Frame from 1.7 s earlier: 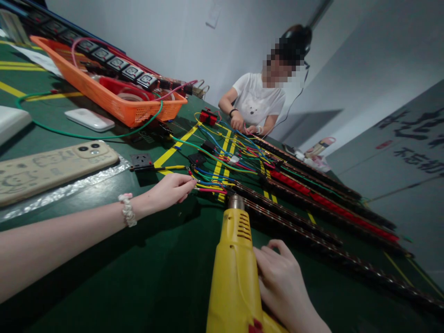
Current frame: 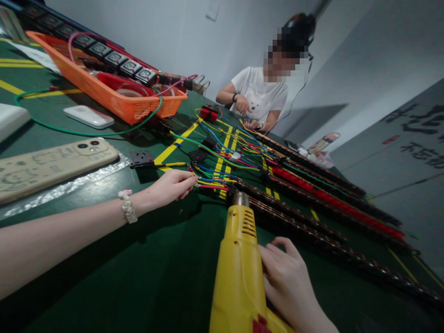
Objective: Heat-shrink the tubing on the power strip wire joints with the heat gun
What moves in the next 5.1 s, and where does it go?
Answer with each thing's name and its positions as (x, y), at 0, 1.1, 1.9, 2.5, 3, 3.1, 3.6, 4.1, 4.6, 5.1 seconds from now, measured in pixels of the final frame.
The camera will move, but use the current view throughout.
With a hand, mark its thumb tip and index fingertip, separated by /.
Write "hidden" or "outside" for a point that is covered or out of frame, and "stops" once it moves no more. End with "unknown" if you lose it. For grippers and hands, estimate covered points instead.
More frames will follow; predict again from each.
yellow heat gun: (239, 276) (197, 271) (232, 274) (226, 274) (195, 270) (194, 270) (217, 271) (232, 274) (218, 273) (190, 270)
right hand: (265, 259)/(254, 259) (227, 250)/(224, 249) (259, 255)/(249, 256) (250, 252)/(244, 256) (227, 251)/(222, 250) (225, 251)/(221, 250) (247, 252)/(238, 251) (260, 258)/(248, 254) (247, 255)/(238, 255) (223, 251)/(218, 250)

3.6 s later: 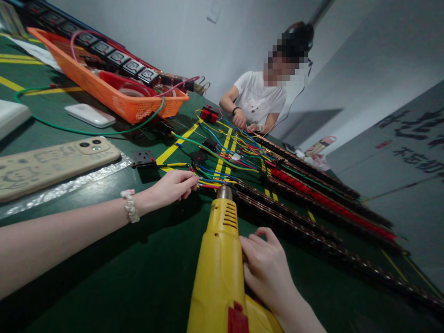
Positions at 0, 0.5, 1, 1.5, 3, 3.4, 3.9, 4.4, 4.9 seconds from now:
yellow heat gun: (219, 270) (233, 274) (219, 272) (192, 269) (227, 272) (219, 269) (191, 268) (213, 269) (228, 273)
right hand: (248, 251)/(239, 251) (260, 258)/(248, 254) (247, 255)/(239, 255) (224, 251)/(219, 249) (250, 263)/(244, 226) (243, 260)/(237, 225) (217, 255)/(208, 221) (236, 258)/(229, 224) (254, 263)/(247, 229)

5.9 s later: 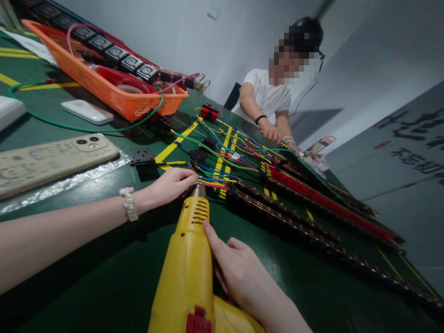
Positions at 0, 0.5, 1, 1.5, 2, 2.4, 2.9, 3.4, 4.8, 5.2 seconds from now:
yellow heat gun: (186, 270) (198, 268) (231, 270) (228, 270) (205, 267) (192, 270) (226, 271) (226, 271) (218, 271) (229, 273)
right hand: (216, 257)/(205, 223) (228, 256)/(218, 225) (258, 263)/(252, 230) (254, 262)/(248, 229) (233, 256)/(224, 224) (225, 255)/(213, 226) (252, 261)/(246, 228) (254, 264)/(248, 230) (246, 259)/(239, 227) (255, 264)/(251, 232)

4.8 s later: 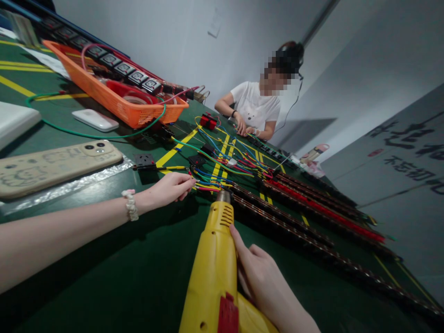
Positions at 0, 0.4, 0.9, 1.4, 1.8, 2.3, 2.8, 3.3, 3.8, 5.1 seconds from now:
yellow heat gun: (212, 268) (222, 271) (220, 273) (218, 274) (212, 275) (213, 280) (208, 275) (187, 262) (194, 266) (201, 253)
left hand: (198, 181)/(186, 193) (194, 187)/(181, 191) (194, 190)/(185, 183) (193, 190)/(191, 185) (197, 190)/(192, 188) (203, 182)/(194, 186) (198, 177)/(191, 191) (197, 175)/(191, 186) (198, 177)/(188, 188) (196, 174)/(189, 190)
right hand: (240, 258)/(233, 227) (248, 264)/(243, 231) (245, 266)/(239, 231) (246, 265)/(238, 233) (238, 259)/(231, 227) (235, 257)/(232, 227) (230, 254)/(223, 222) (210, 242)/(202, 210) (216, 246)/(209, 215) (226, 245)/(223, 240)

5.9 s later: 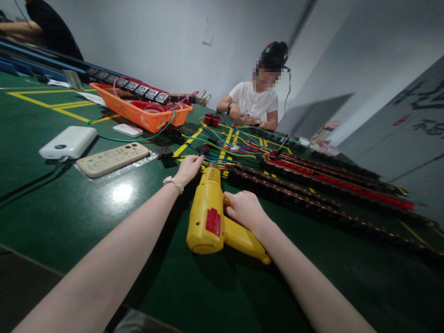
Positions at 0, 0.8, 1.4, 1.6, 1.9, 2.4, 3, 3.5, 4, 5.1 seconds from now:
yellow heat gun: (209, 213) (223, 218) (204, 213) (201, 212) (204, 213) (227, 219) (224, 218) (208, 213) (206, 214) (225, 218)
right hand: (226, 205)/(227, 202) (241, 209)/(240, 207) (224, 203)/(224, 201) (221, 202)/(221, 200) (224, 204)/(224, 201) (243, 209)/(243, 208) (240, 207)/(240, 207) (226, 203)/(226, 202) (224, 204)/(225, 201) (241, 208)/(241, 207)

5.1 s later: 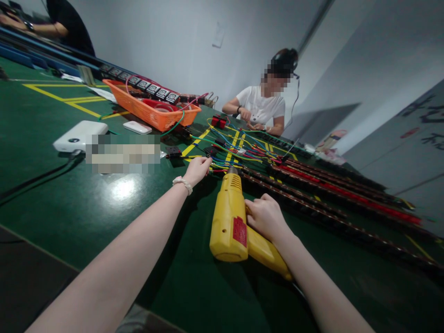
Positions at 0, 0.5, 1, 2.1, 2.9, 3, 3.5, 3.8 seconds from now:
yellow heat gun: (231, 221) (216, 215) (211, 215) (225, 215) (210, 213) (212, 214) (228, 218) (232, 220)
right hand: (248, 212)/(247, 211) (235, 206)/(234, 204) (230, 205)/(230, 203) (243, 207)/(243, 205) (229, 205)/(229, 202) (231, 206)/(232, 203) (247, 210)/(245, 207) (251, 212)/(250, 210)

